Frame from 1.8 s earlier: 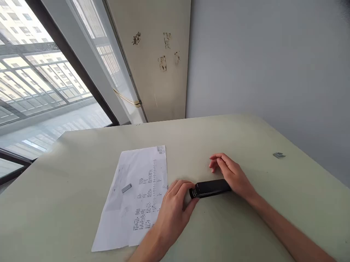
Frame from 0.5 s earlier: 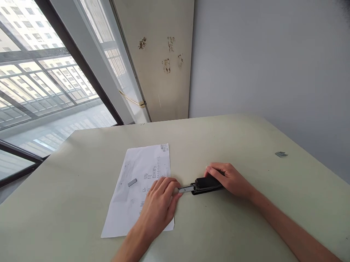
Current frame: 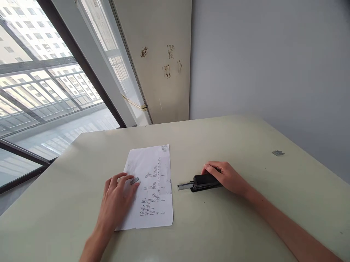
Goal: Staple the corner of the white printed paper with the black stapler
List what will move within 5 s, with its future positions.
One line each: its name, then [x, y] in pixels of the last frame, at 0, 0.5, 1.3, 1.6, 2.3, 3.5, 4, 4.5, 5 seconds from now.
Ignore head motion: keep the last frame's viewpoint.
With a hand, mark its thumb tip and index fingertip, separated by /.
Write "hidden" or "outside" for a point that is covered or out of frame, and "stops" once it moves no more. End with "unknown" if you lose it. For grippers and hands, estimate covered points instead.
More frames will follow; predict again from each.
black stapler: [207, 182] [207, 181] [208, 180] [208, 180] [210, 180] [205, 198] [205, 198] [206, 198] [203, 200]
strip of silver staples: [134, 181] [170, 181] [189, 183] [190, 184] [187, 186] hidden hidden hidden hidden
left hand: [137, 183]/[133, 179] [168, 185]/[171, 182] [183, 188]/[188, 185] [185, 188]/[189, 186] [179, 190]/[181, 189] [195, 207]/[190, 200] [194, 205]/[189, 203] [196, 206]/[190, 202] [179, 197]/[176, 187]
right hand: [205, 165]/[208, 179] [206, 165]/[207, 178] [206, 164]/[206, 177] [205, 164]/[207, 176] [208, 158]/[207, 168] [201, 167]/[199, 183] [202, 167]/[198, 184] [204, 165]/[198, 182] [199, 188]/[197, 190]

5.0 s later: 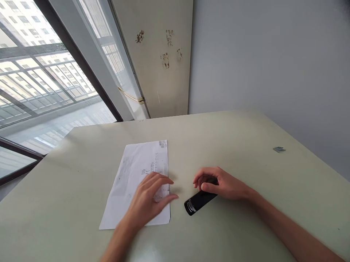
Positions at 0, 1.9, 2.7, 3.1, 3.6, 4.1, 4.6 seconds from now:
black stapler: [202, 198] [208, 174] [207, 167] [206, 170] [206, 170] [200, 170] [198, 173]
white printed paper: [139, 182] [163, 227] [171, 207] [171, 204] [171, 206] [172, 207] [172, 211]
left hand: [177, 195]/[173, 185] outside/[178, 239] [183, 200]/[182, 174] [184, 201]/[184, 176] unknown
right hand: [198, 186]/[196, 187] [201, 180]/[198, 172] [202, 172]/[199, 165] [202, 175]/[198, 167] [202, 175]/[198, 166] [189, 153]/[186, 144] [179, 152]/[180, 148]

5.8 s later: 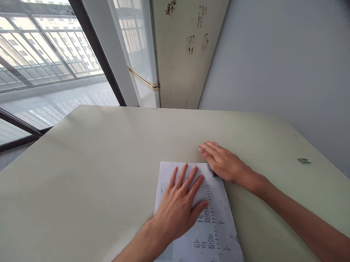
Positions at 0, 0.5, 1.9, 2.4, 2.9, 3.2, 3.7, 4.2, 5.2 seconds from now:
black stapler: [217, 173] [231, 171] [233, 169] [225, 175] [228, 172] [228, 172] [228, 172] [228, 172] [197, 168]
white printed paper: [195, 213] [195, 213] [195, 216] [187, 231] [177, 248] [174, 247] [183, 243] [275, 236] [256, 168]
right hand: [201, 151]/[200, 147] [199, 153]/[199, 148] [198, 154]/[197, 145] [214, 154]/[203, 148] [229, 223]/[218, 213] [229, 221]/[214, 210] [225, 238]/[205, 227] [341, 237]/[310, 224] [259, 165]/[248, 154]

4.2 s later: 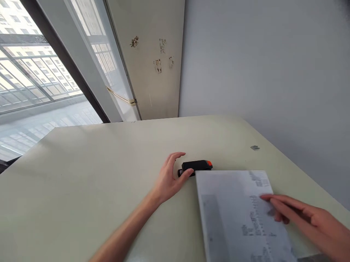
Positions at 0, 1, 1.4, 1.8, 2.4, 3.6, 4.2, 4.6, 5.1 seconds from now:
black stapler: [196, 167] [172, 171] [172, 172] [175, 173] [176, 172] stops
white printed paper: [242, 218] [221, 162] [225, 159] stops
left hand: [188, 169]/[185, 156] [163, 175]/[162, 164] [161, 176]/[159, 177] [165, 177]/[161, 178] [164, 176]/[160, 177] [165, 176]/[163, 175] stops
right hand: [274, 202]/[262, 200] [221, 159]/[213, 152] [225, 154]/[217, 149] [206, 155]/[199, 149] [196, 156]/[191, 151] [193, 160]/[191, 156] [190, 162]/[185, 163] stops

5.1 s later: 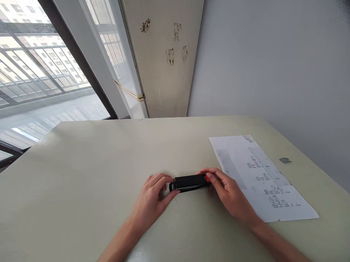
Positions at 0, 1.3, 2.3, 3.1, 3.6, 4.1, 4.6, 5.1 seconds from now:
black stapler: [191, 182] [193, 186] [196, 190] [201, 173] [199, 176] stops
strip of silver staples: hidden hidden [167, 198] hidden hidden [184, 214] [189, 222] [234, 157]
left hand: [177, 190]/[174, 186] [176, 189]/[176, 186] [163, 175]/[175, 175] [165, 177]/[163, 167] [179, 185]/[180, 174] [174, 185]/[190, 189] [181, 189]/[199, 196] [184, 191]/[197, 202]
right hand: [208, 173]/[200, 176] [200, 187]/[199, 183] [202, 180]/[191, 178] [205, 177]/[202, 170] [203, 181]/[199, 173] [192, 229]/[188, 206] [189, 227]/[184, 215] [230, 159]/[233, 156]

